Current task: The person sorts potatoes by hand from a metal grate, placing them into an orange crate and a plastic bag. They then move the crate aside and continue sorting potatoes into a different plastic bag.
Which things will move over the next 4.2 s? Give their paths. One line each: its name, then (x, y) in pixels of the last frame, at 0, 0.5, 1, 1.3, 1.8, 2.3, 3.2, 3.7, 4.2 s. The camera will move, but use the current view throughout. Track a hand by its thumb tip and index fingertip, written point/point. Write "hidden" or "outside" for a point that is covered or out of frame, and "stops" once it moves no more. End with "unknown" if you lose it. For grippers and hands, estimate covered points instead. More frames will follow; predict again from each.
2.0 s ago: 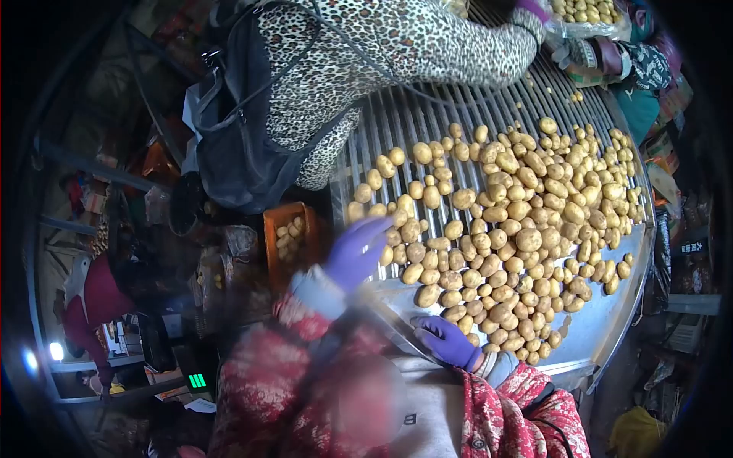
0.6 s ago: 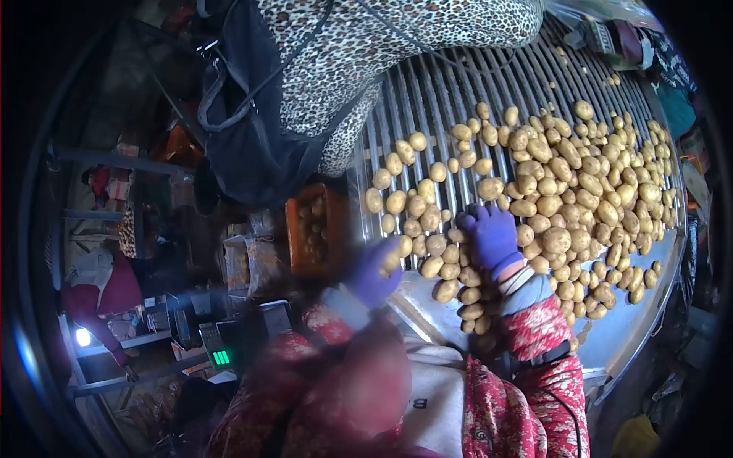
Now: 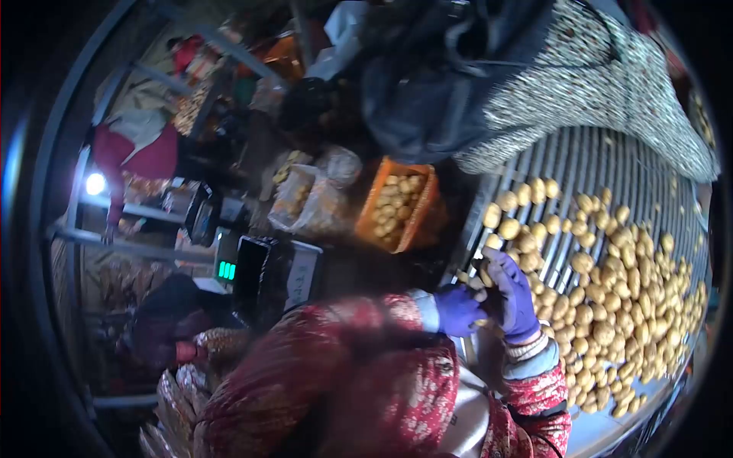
pair of yellow potatoes: (476, 286) (451, 295) (226, 272) hidden hidden hidden hidden hidden hidden
yellow potato: hidden (525, 285) (515, 334) (435, 316) hidden hidden hidden hidden hidden
handful of potatoes: hidden hidden hidden hidden hidden hidden (467, 301) (474, 287) (476, 277)
left hand: (481, 321)/(484, 317) (457, 297)/(474, 283) (241, 249)/(254, 239) (413, 282)/(439, 293) (308, 206)/(321, 212) (497, 313)/(508, 305) (485, 290)/(501, 284) (483, 273)/(495, 284) (491, 270)/(506, 268)
right hand: (495, 267)/(487, 255) (530, 297)/(525, 269) (523, 336)/(520, 313) (436, 333)/(441, 301) (477, 356)/(484, 341) (550, 269)/(561, 247) (507, 234)/(516, 212) (504, 192)/(511, 171) (514, 273)/(528, 255)

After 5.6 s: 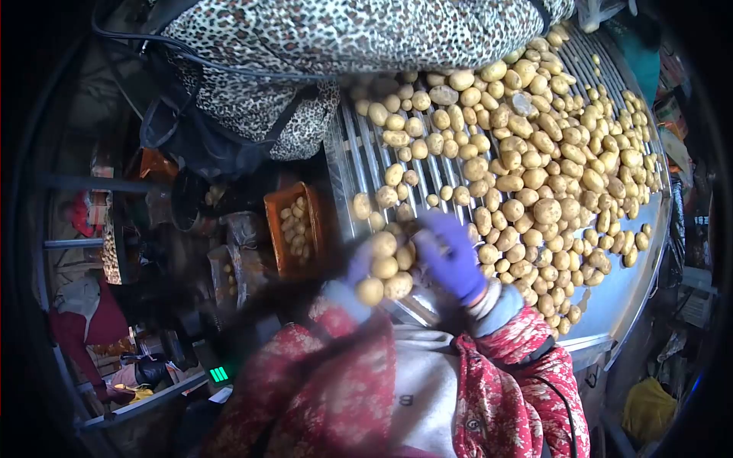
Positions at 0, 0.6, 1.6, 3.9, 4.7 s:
handful of potatoes: (385, 269) (361, 260) (337, 283) hidden hidden
left hand: (388, 241)/(404, 240) (349, 232)/(374, 221) (323, 277)/(347, 250) (274, 298)/(290, 294) (419, 308)/(433, 273)
right hand: (421, 243)/(415, 217) (440, 223)/(428, 203) (398, 202)/(392, 182) (479, 305)/(474, 289) (481, 259)/(478, 242)

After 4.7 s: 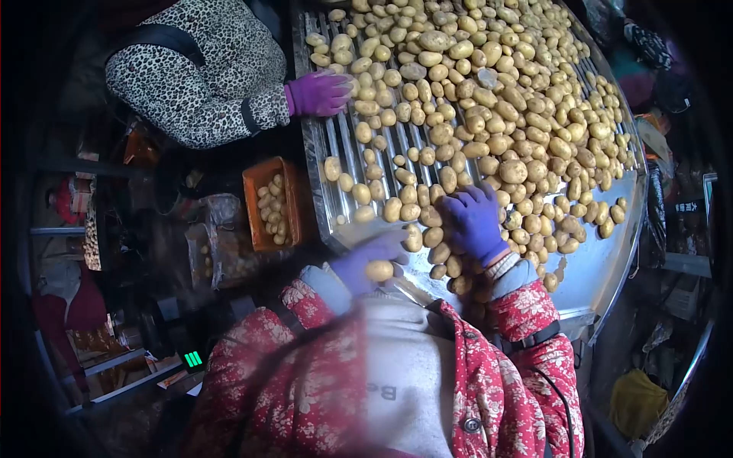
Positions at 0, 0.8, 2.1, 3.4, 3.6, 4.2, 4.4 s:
handful of potatoes: (379, 271) (343, 260) (402, 266) (394, 256) (394, 254) (379, 213) (360, 219)
yellow potato: hidden hidden hidden hidden (562, 200) (496, 185) (409, 215)
left hand: (391, 270)/(404, 236) (334, 234)/(362, 228) (414, 247)/(432, 236) (382, 225)/(408, 225) (384, 218)/(409, 221) (374, 191)/(385, 192) (369, 213)/(379, 192)
right hand: (450, 218)/(445, 201) (407, 260)/(404, 247) (501, 205)/(512, 176) (546, 176)/(569, 162) (562, 193)/(563, 182) (514, 188)/(499, 175) (407, 229)/(416, 197)

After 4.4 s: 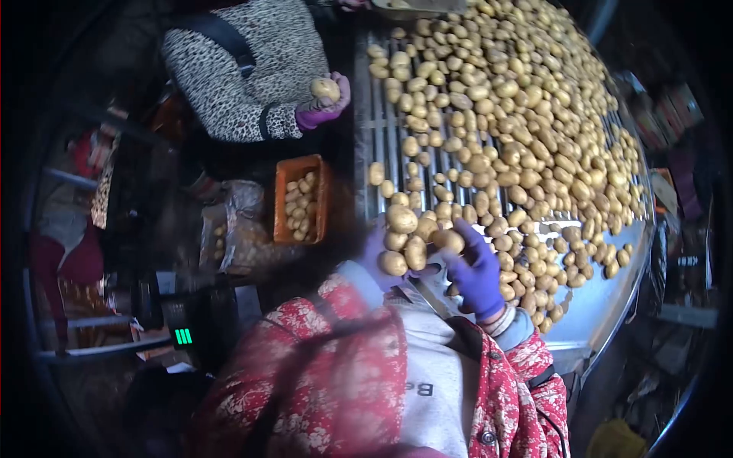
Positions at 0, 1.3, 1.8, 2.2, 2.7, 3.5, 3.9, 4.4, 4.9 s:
left hand: (415, 237)/(425, 218) (261, 276)/(293, 268) (386, 261)/(408, 258) (438, 225)/(462, 232) (408, 238)/(415, 225) (399, 238)/(407, 226) (403, 236)/(413, 224) (404, 237)/(411, 226) (402, 237)/(407, 227)
right hand: (445, 256)/(456, 226) (405, 285)/(399, 289) (399, 281)/(405, 267) (458, 262)/(461, 226) (556, 158)/(567, 147) (588, 192)/(593, 188) (587, 167)/(593, 164) (537, 102)/(543, 105) (545, 153)/(556, 150)

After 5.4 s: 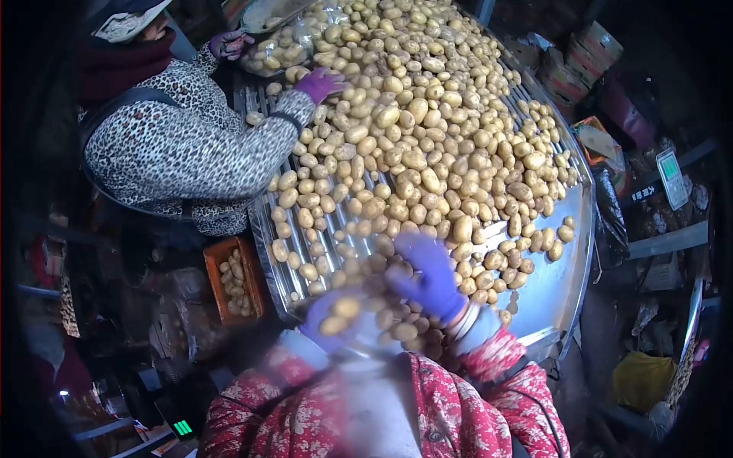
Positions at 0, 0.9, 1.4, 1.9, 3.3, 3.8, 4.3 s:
pair of yellow potatoes: hidden hidden hidden hidden hidden (457, 229) (445, 244)
left hand: (339, 295)/(383, 282) (329, 292)/(353, 282) (335, 298)/(346, 290) (343, 310)/(354, 287) (345, 306)/(347, 288) stops
right hand: (399, 270)/(402, 238) (393, 227)/(374, 206) (396, 192)/(393, 162) (341, 293)/(332, 277) (426, 209)/(423, 190) (453, 220)/(450, 207) (455, 221)/(429, 224)

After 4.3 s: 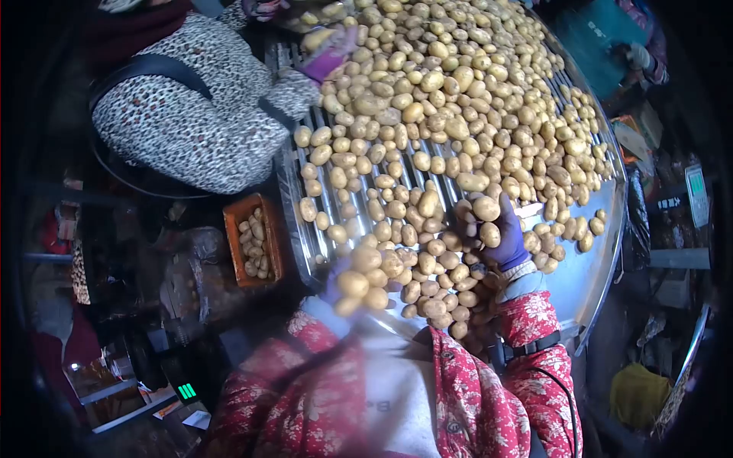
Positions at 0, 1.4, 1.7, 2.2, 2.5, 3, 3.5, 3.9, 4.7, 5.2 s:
handful of potatoes: (366, 279) (349, 291) (254, 318) (162, 396) hidden hidden hidden hidden hidden hidden
pair of yellow potatoes: (487, 220) (417, 250) (374, 272) (265, 301) (208, 321) (180, 370) hidden hidden hidden hidden
left hand: (378, 280)/(381, 263) (353, 290)/(355, 275) (276, 314)/(265, 310) (154, 391)/(152, 390) (180, 353)/(187, 348) (176, 386)/(176, 374) (210, 301)/(224, 295) (305, 229)/(338, 237) (326, 267)/(341, 240) (308, 243)/(338, 250)
right hand: (500, 197)/(472, 197) (430, 222)/(399, 222) (385, 235)/(354, 241) (250, 265)/(245, 285) (193, 314)/(202, 309) (228, 317)/(232, 309) (274, 308)/(280, 292) (423, 209)/(431, 205) (499, 189)/(516, 183) (468, 191)/(488, 179)

